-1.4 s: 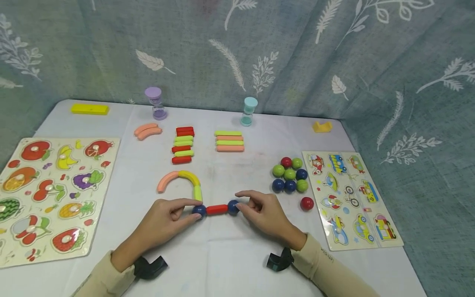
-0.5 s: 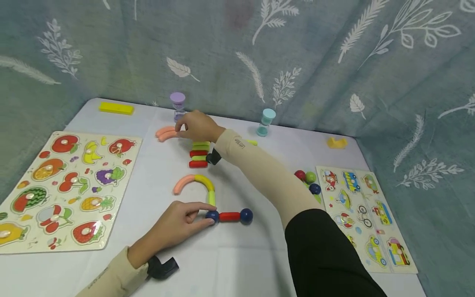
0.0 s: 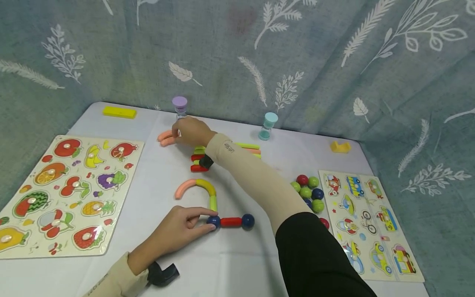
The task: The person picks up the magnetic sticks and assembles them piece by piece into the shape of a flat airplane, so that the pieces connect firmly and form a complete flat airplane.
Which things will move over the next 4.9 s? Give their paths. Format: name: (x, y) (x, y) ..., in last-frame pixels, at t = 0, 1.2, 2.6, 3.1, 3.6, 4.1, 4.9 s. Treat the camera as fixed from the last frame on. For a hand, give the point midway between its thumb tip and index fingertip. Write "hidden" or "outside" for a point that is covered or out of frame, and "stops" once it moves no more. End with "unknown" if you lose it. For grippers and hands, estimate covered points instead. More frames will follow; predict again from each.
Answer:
pink curved magnetic stick: (171, 140) (220, 149) (267, 225) (266, 236) (259, 243) stops
right hand: (165, 142) (215, 151) (261, 226) (256, 228) (248, 218) (243, 215) (243, 219)

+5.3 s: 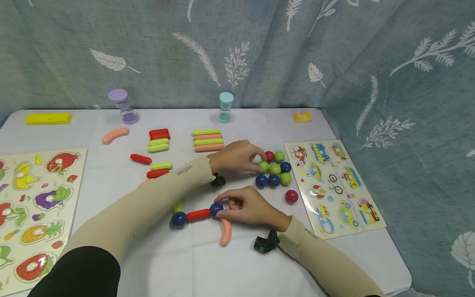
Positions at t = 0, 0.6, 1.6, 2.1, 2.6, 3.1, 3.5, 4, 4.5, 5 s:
green magnetic ball: (263, 167) (240, 156) (200, 246) (202, 243) (203, 243) (210, 250) stops
left hand: (255, 166) (230, 156) (189, 245) (191, 244) (192, 244) (199, 250) (201, 251) (201, 250) (191, 238) (135, 179)
right hand: (210, 209) (209, 209) (215, 212) (217, 224) (216, 226) (215, 223) (214, 223) (214, 218) (206, 207) (204, 207)

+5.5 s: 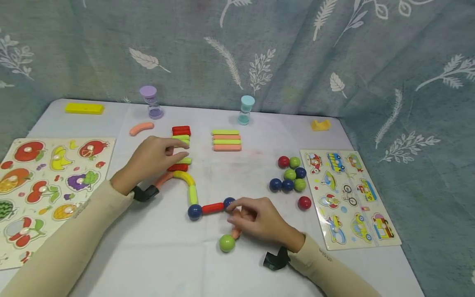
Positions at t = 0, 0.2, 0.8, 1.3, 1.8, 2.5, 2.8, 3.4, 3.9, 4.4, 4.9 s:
pink curved magnetic stick: (237, 226) (238, 218) (240, 219) (242, 217) (241, 216) (242, 213) (242, 213) (242, 213) (243, 212) (242, 205) (242, 205)
green magnetic ball: (227, 243) (227, 243) (234, 243) (238, 241) (238, 240) (239, 236) (240, 235) (241, 236) (242, 235) (245, 226) (246, 225)
long pink magnetic stick: (227, 148) (227, 148) (230, 147) (226, 143) (206, 168) (213, 246) (214, 248) (219, 248) (218, 249) (223, 240) (224, 240)
left hand: (178, 153) (201, 146) (217, 149) (213, 145) (192, 172) (200, 250) (202, 251) (205, 250) (194, 213) (193, 212) (193, 210)
right hand: (221, 215) (220, 238) (224, 245) (228, 241) (227, 240) (227, 237) (227, 236) (225, 237) (228, 235) (232, 227) (233, 227)

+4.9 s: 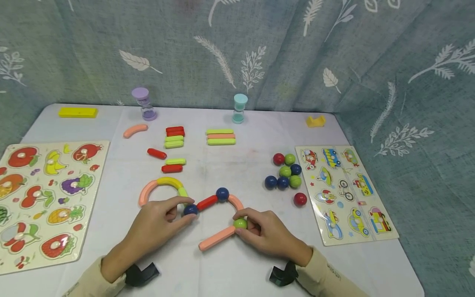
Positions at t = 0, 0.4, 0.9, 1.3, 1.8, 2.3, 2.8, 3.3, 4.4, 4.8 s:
green magnetic ball: (240, 224) (240, 223) (241, 224) (241, 224) (241, 223) (240, 222) (240, 221) (241, 221) (247, 214) (247, 213)
long pink magnetic stick: (217, 238) (217, 238) (217, 239) (217, 237) (217, 236) (218, 238) (218, 237) (218, 236) (225, 229) (226, 229)
blue magnetic ball: (271, 182) (271, 182) (271, 182) (271, 181) (252, 167) (186, 222) (193, 252) (192, 251) (200, 242) (202, 243)
left hand: (186, 209) (206, 180) (255, 178) (263, 182) (244, 168) (179, 224) (185, 252) (188, 209) (189, 205) (188, 205)
right hand: (227, 225) (227, 225) (227, 225) (228, 225) (228, 224) (227, 223) (227, 221) (227, 221) (235, 214) (235, 213)

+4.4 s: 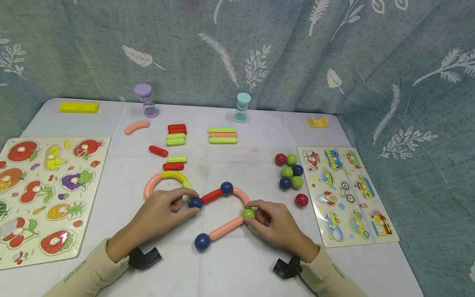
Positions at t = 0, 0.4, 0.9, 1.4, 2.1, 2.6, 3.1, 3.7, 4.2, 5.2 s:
long pink magnetic stick: (226, 229) (227, 228) (227, 228) (227, 228) (227, 228) (227, 229) (227, 228) (227, 226) (234, 218) (234, 218)
left hand: (190, 204) (189, 204) (189, 204) (190, 203) (190, 203) (190, 204) (190, 204) (187, 201) (155, 164) (157, 167)
right hand: (237, 214) (237, 213) (239, 211) (235, 191) (231, 193) (233, 198) (239, 216) (238, 216) (230, 224) (235, 218)

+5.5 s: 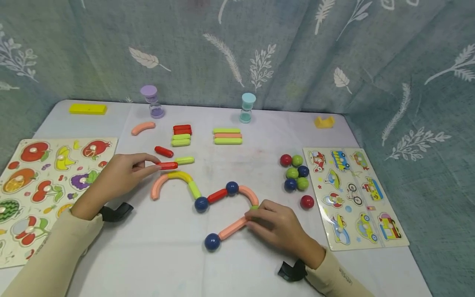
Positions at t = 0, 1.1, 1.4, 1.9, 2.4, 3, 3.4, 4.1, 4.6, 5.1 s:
magnetic stick and ball assembly: (201, 204) (203, 202) (203, 202) (203, 202) (204, 202) (203, 202) (203, 202) (200, 203) (205, 213) (224, 200)
pink curved magnetic stick: (249, 193) (249, 193) (249, 193) (249, 193) (249, 193) (249, 193) (249, 193) (249, 193) (254, 210) (272, 213)
green magnetic ball: (255, 209) (257, 206) (257, 206) (257, 206) (257, 206) (257, 206) (257, 206) (257, 206) (261, 231) hidden
long pink magnetic stick: (234, 228) (234, 228) (234, 228) (234, 228) (234, 228) (234, 228) (234, 228) (234, 228) (233, 238) hidden
blue magnetic ball: (212, 242) (214, 239) (215, 237) (216, 237) (218, 239) (219, 236) (219, 235) (214, 237) (211, 253) (220, 238)
short red magnetic stick: (168, 166) (200, 216) (202, 220) (204, 222) (209, 221) (210, 219) (210, 218) (206, 218) (209, 231) (223, 218)
left hand: (152, 168) (186, 212) (189, 215) (191, 216) (195, 206) (194, 204) (194, 204) (162, 186) (158, 192) (185, 172)
right hand: (237, 222) (203, 241) (205, 239) (205, 238) (207, 240) (208, 236) (208, 236) (206, 239) (203, 256) (214, 240)

